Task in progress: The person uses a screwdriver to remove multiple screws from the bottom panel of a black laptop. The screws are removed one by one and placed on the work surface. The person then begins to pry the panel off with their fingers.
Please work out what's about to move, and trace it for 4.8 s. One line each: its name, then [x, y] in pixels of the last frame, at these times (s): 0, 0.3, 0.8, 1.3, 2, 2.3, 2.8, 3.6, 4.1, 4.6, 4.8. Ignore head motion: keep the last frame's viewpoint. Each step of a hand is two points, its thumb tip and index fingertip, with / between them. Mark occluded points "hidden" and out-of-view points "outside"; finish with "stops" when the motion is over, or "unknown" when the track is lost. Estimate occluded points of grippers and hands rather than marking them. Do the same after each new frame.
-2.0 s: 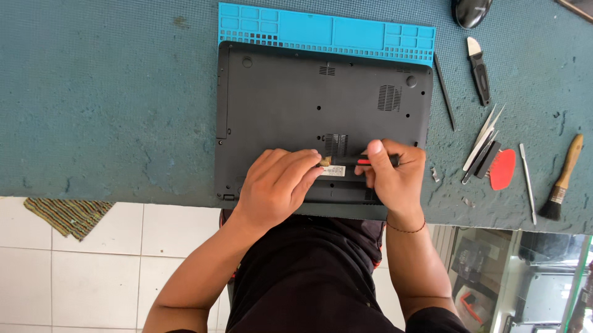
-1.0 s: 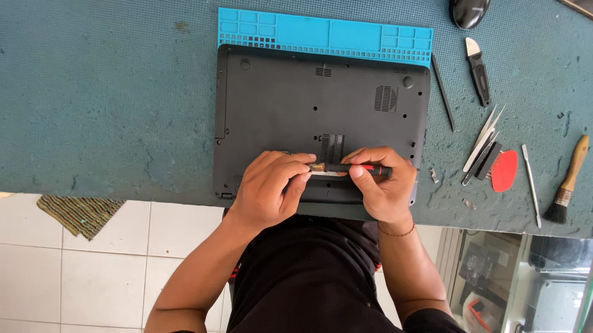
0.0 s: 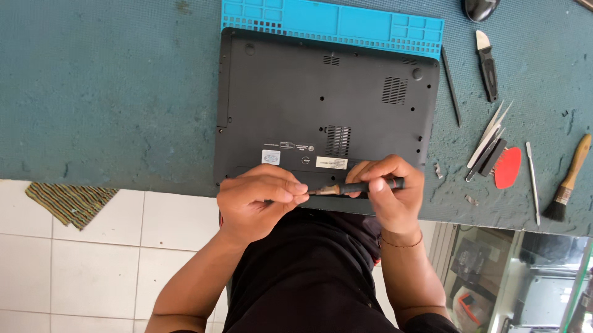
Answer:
black and red screwdriver: [355, 187] [324, 184] [264, 138] [215, 116] [187, 131] hidden hidden hidden hidden hidden hidden
left hand: [305, 192]/[291, 202] [273, 197]/[255, 205] [244, 180]/[200, 126] [241, 158]/[211, 120] [241, 155]/[213, 122] [237, 154]/[212, 124] [235, 149]/[212, 123] [238, 149]/[209, 120] [237, 146]/[210, 118] [235, 149]/[213, 123] [234, 145]/[208, 118]
right hand: [374, 181]/[365, 182] [343, 188]/[338, 171] [272, 141]/[281, 120] [216, 121]/[209, 97] [209, 127]/[165, 113] [203, 130]/[159, 112] [195, 137]/[165, 113] [205, 131]/[170, 122] [200, 131]/[167, 116] [204, 125]/[165, 108] [192, 136]/[160, 118]

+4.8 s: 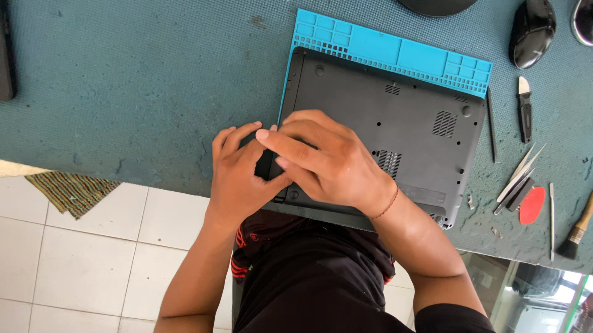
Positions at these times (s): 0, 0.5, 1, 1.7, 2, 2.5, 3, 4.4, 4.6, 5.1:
right hand: [281, 153]/[266, 136] [289, 148]/[266, 137] [292, 145]/[268, 135] [288, 146]/[267, 135] [288, 154]/[267, 135] [292, 146]/[268, 127] [289, 147]/[267, 136] [293, 142]/[273, 133] [288, 137]/[274, 131] [296, 139]/[274, 135]

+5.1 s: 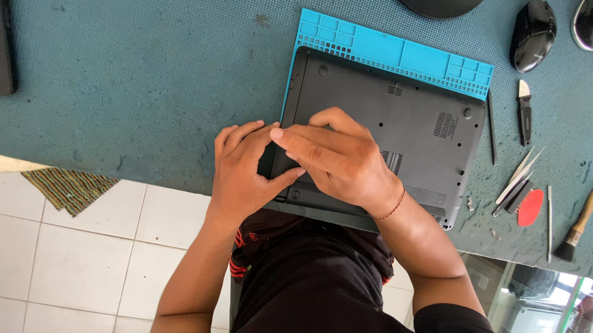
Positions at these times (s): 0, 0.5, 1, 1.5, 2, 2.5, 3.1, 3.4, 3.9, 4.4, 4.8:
black and red screwdriver: hidden hidden hidden [415, 154] [420, 190] [419, 195] [433, 191] [431, 197] [430, 203] [450, 210] [433, 212]
left hand: [303, 168]/[280, 132] [305, 168]/[281, 132] [303, 167]/[286, 137] [302, 164]/[286, 136] [392, 206]/[392, 191] [386, 198]/[389, 196] [382, 200]/[379, 198] [400, 213]/[392, 211] [397, 213]/[387, 213] [398, 226]/[402, 184] [384, 221]/[382, 186]
right hand: [300, 138]/[279, 134] [295, 141]/[279, 134] [306, 143]/[282, 139] [434, 156]/[447, 140] [434, 194]/[452, 199] [433, 199]/[448, 196] [462, 192]/[477, 177] [461, 201]/[476, 188] [458, 209]/[473, 200] [448, 216]/[503, 192] [429, 214]/[453, 197]

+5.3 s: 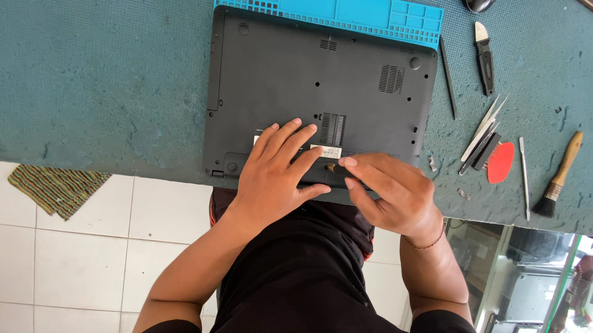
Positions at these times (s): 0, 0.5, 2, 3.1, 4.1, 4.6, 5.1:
right hand: [349, 175]/[344, 160] [339, 177]/[326, 170] [336, 189]/[330, 176] [343, 179]/[321, 177] [340, 175]/[342, 172] [344, 175]/[345, 173] [342, 180]/[346, 172]

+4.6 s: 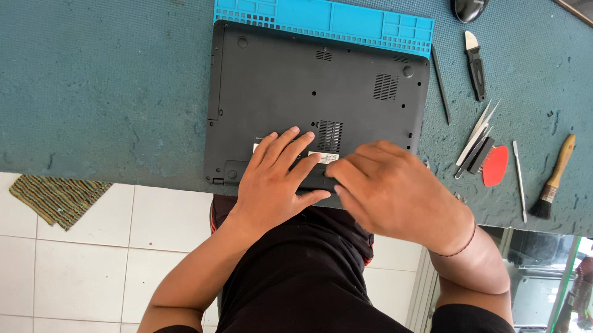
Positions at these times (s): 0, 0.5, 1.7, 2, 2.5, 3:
black and red screwdriver: hidden [328, 173] [386, 162] [469, 84] [462, 86] [462, 86]
left hand: [332, 188]/[317, 158] [331, 190]/[316, 156] [332, 190]/[317, 157] [335, 186]/[328, 175] [339, 198]/[330, 175] [259, 103]/[224, 68]
right hand: [340, 180]/[341, 178] [338, 185]/[342, 177] [382, 161]/[388, 160] [470, 98]/[481, 102] [440, 107]/[444, 114] [403, 108]/[422, 111]

